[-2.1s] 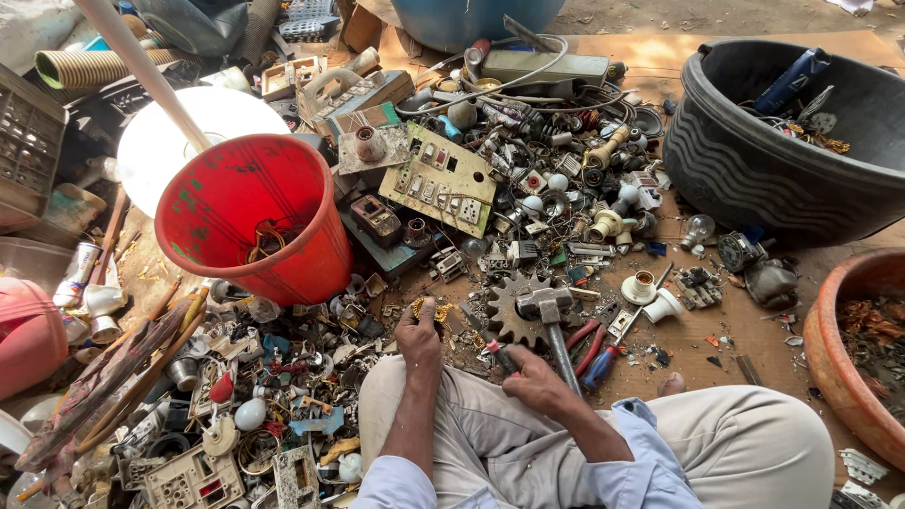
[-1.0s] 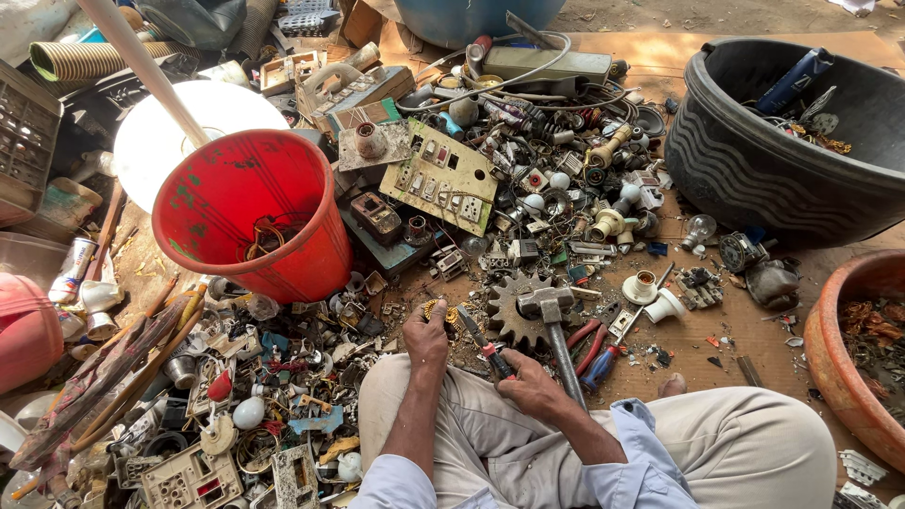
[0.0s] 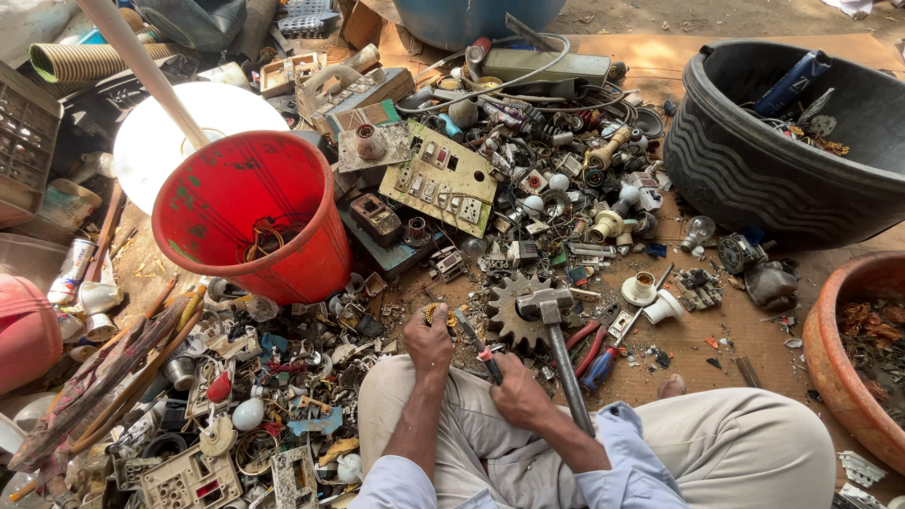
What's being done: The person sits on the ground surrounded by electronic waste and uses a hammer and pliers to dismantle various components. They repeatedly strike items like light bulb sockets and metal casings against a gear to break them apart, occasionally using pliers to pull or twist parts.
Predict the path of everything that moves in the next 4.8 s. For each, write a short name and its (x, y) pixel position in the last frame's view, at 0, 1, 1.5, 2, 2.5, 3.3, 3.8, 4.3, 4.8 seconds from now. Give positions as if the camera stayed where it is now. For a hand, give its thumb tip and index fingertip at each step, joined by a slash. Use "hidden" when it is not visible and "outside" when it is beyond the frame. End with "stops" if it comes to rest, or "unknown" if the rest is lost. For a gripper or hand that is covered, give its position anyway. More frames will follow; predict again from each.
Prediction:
red-handled pliers: (485, 356) (505, 355) (491, 364) (489, 359) (490, 359) (502, 355) (517, 352) (536, 383) (528, 367)
small brass component with yellow wire: (436, 312) (430, 310) (441, 312) (445, 313) (448, 314) (475, 316) (493, 340) (478, 315) (480, 319)
left hand: (442, 307)/(443, 318) (429, 302)/(429, 302) (441, 307)/(437, 318) (446, 307)/(444, 320) (451, 309)/(445, 319) (468, 315)/(466, 322) (494, 333)/(501, 323) (474, 312)/(480, 314) (481, 316)/(482, 322)
right hand: (497, 384)/(496, 369) (516, 396)/(507, 374) (505, 400)/(481, 383) (496, 397)/(482, 380) (497, 392)/(494, 384) (504, 387)/(503, 374) (537, 394)/(521, 370) (554, 420)/(535, 405) (541, 408)/(530, 391)

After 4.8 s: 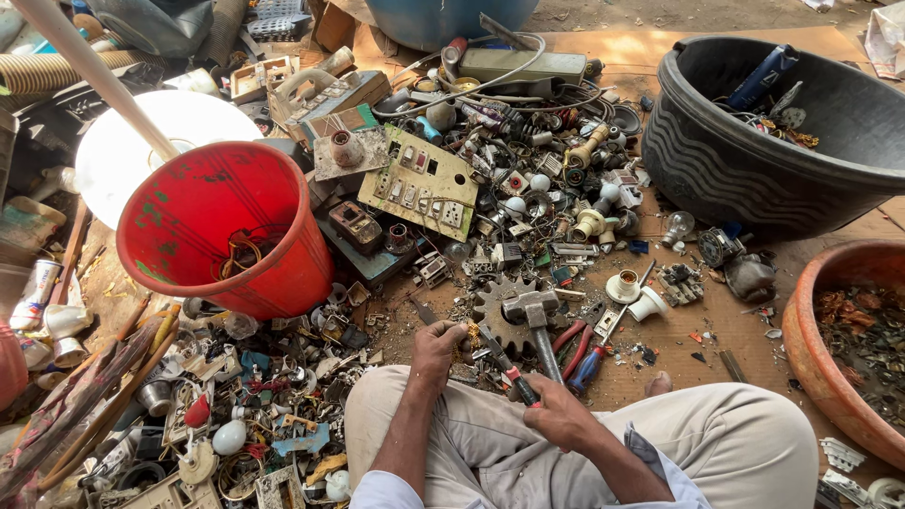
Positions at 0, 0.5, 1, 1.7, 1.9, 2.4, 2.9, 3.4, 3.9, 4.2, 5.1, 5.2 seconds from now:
red-handled pliers: (515, 376) (513, 378) (513, 376) (511, 377) (512, 373) (499, 363) (495, 375) stops
left hand: (464, 325)/(466, 331) (464, 334)/(472, 335) (466, 334)/(473, 333) (467, 335)/(474, 334) (469, 334)/(473, 334) (455, 328)/(457, 320) (456, 331)/(463, 329) (453, 327)/(458, 323) (440, 322)/(445, 318) (442, 323)/(447, 313) (459, 327)/(464, 319) (465, 329)/(462, 318)
right hand: (529, 417)/(517, 400) (529, 416)/(519, 401) (529, 417)/(525, 409) (528, 415)/(526, 409) (528, 404)/(525, 394) (513, 397)/(510, 383) (510, 408)/(502, 392) (508, 426)/(498, 405) (511, 406)/(503, 379) (516, 416)/(502, 400) (508, 417)/(497, 402) (515, 409)/(509, 388)

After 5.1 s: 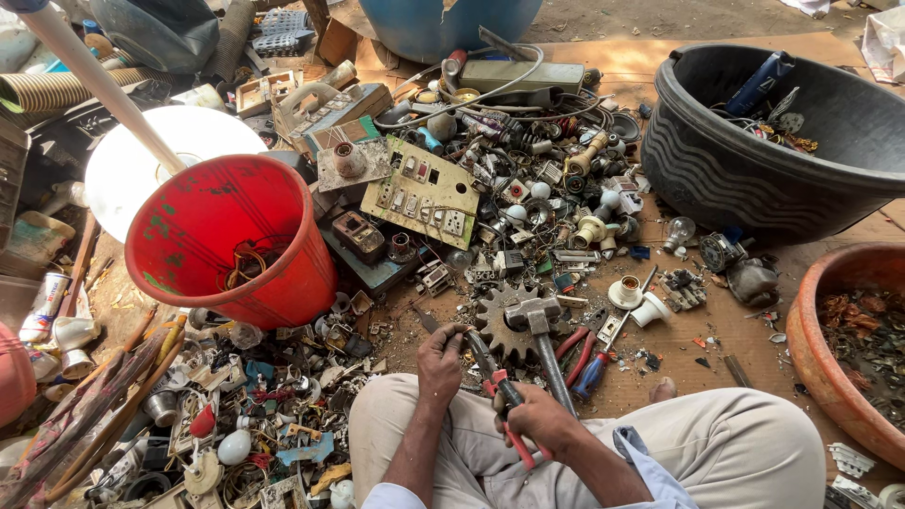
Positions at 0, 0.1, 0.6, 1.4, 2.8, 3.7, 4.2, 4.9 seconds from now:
small brass component with yellow wire: (464, 336) (468, 332) (446, 347) (457, 337) (474, 333) (465, 346) (461, 339) (469, 339)
left hand: (460, 334)/(465, 325) (467, 335)/(464, 324) (436, 330)/(450, 334) (447, 330)/(457, 335) (471, 334)/(475, 339) (456, 329)/(467, 342) (452, 330)/(455, 333) (467, 333)/(467, 326)
right hand: (511, 422)/(499, 408) (518, 414)/(511, 394) (510, 409)/(505, 391) (514, 414)/(505, 397) (512, 413)/(510, 386) (505, 416)/(501, 407) stops

